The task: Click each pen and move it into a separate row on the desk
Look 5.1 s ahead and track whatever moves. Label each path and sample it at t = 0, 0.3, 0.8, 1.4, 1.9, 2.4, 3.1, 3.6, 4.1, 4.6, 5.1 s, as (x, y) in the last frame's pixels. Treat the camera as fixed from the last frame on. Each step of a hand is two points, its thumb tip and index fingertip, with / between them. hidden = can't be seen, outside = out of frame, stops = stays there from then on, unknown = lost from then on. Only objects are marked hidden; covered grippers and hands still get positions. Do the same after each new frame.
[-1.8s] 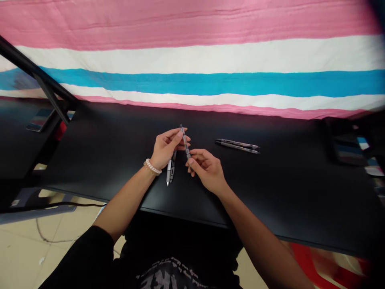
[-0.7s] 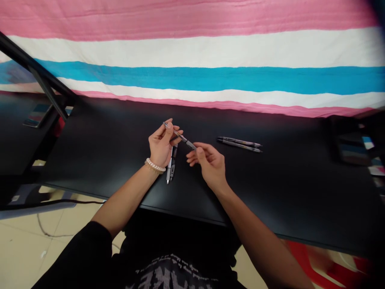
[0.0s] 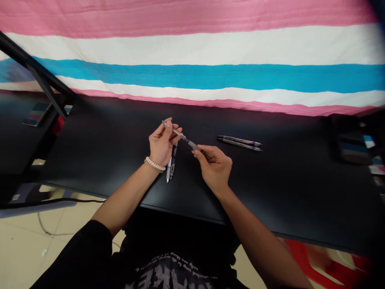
black and grey click pen: (183, 137) (182, 137) (182, 137) (182, 138) (177, 145) (179, 146) (232, 144) (227, 150) stops
black and grey click pen: (173, 161) (173, 161) (173, 161) (173, 161) (173, 161) (173, 161) (173, 161) (175, 160) (177, 149) (182, 141) (181, 140)
left hand: (170, 121)/(171, 119) (173, 122)/(173, 120) (173, 122)/(173, 119) (174, 122)/(174, 121) (167, 118)/(172, 127) (167, 119)/(183, 127) (181, 138)/(177, 134) (182, 137)/(179, 142) (173, 121)/(173, 131) (178, 124)/(180, 121) (175, 122)/(174, 119)
right hand: (195, 150)/(196, 145) (194, 151)/(195, 146) (192, 150)/(193, 144) (193, 149)/(191, 149) (182, 157)/(184, 168) (179, 162)/(184, 171) (220, 137)/(210, 139) (185, 155)/(187, 153) (177, 165)/(176, 161) (187, 154)/(180, 156) (186, 154)/(187, 146)

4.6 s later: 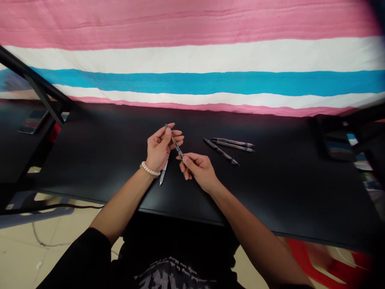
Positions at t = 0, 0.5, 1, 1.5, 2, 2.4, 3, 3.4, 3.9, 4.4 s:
black and grey click pen: (176, 145) (176, 144) (175, 147) (174, 145) (177, 145) (176, 146) (178, 145) (181, 144) (185, 144) (190, 147)
left hand: (173, 128)/(175, 125) (170, 126)/(169, 123) (170, 127)/(170, 124) (169, 126)/(169, 124) (163, 124)/(164, 125) (163, 125)/(163, 125) (163, 126)/(164, 126) (164, 127)/(166, 127) (168, 129)/(169, 129) (154, 128)/(156, 124)
right hand: (182, 157)/(176, 159) (181, 157)/(183, 149) (185, 152)/(185, 149) (181, 155)/(179, 153) (184, 156)/(186, 153) (185, 156)/(185, 154) (187, 155)/(188, 153) (191, 154)/(190, 151) (192, 152)/(189, 148) (193, 151)/(190, 147)

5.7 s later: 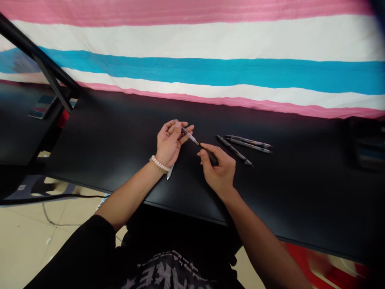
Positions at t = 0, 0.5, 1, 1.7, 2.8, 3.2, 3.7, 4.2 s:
left hand: (181, 122)/(179, 123) (188, 123)/(183, 124) (187, 123)/(182, 123) (185, 122)/(182, 114) (189, 123)/(188, 125) (188, 122)/(186, 121) (182, 120)/(180, 121) (181, 120)/(180, 121)

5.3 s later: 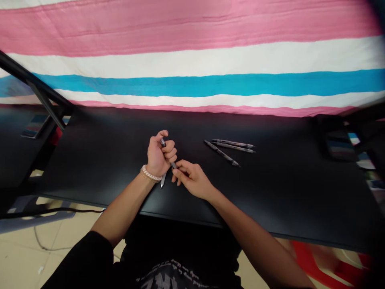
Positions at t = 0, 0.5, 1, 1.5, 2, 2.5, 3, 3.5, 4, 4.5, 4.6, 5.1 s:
black and grey click pen: (170, 159) (223, 154) (219, 153) stops
white click pen: (164, 178) (164, 178) (183, 158) (180, 150) (177, 147) stops
left hand: (162, 130)/(168, 136) (175, 142)/(173, 138) (183, 145)/(183, 141) (178, 135)/(176, 132) (173, 132)/(171, 129) (173, 131)/(171, 129) (172, 131)/(170, 126) (170, 130)/(168, 126) stops
right hand: (172, 169)/(174, 174) (215, 143)/(210, 146) (180, 164)/(182, 157) (183, 158)/(177, 162) (185, 157)/(181, 151) (188, 153)/(185, 148) (182, 158)/(183, 149) (182, 158)/(180, 155) (184, 159)/(183, 155) (182, 158)/(185, 151) (184, 156)/(184, 154) (186, 157)/(184, 155)

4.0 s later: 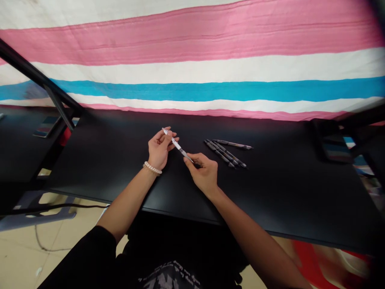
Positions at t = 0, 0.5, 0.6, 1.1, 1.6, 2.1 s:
white click pen: (178, 146) (177, 145) (178, 145) (177, 146) (174, 144) (171, 151)
right hand: (186, 158)/(185, 155) (183, 157)/(186, 151) (186, 156)/(185, 153) (187, 156)/(185, 154) (187, 156)/(185, 154) (180, 163)/(180, 162)

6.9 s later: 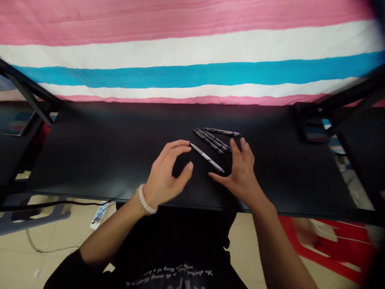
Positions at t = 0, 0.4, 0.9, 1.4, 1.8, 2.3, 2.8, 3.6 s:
white click pen: (207, 157) (215, 151) (189, 153) (177, 158) (176, 155) (175, 156) (177, 153) (177, 150)
left hand: (189, 163)/(190, 147) (210, 153)/(209, 122) (188, 160)/(183, 145) (184, 168)/(169, 145) (182, 169)/(173, 145) (184, 170)/(178, 144) stops
right hand: (210, 169)/(234, 137) (214, 154)/(228, 127) (194, 154)/(183, 141) (181, 148)/(164, 140) (181, 145)/(168, 135) (177, 145)/(168, 130) stops

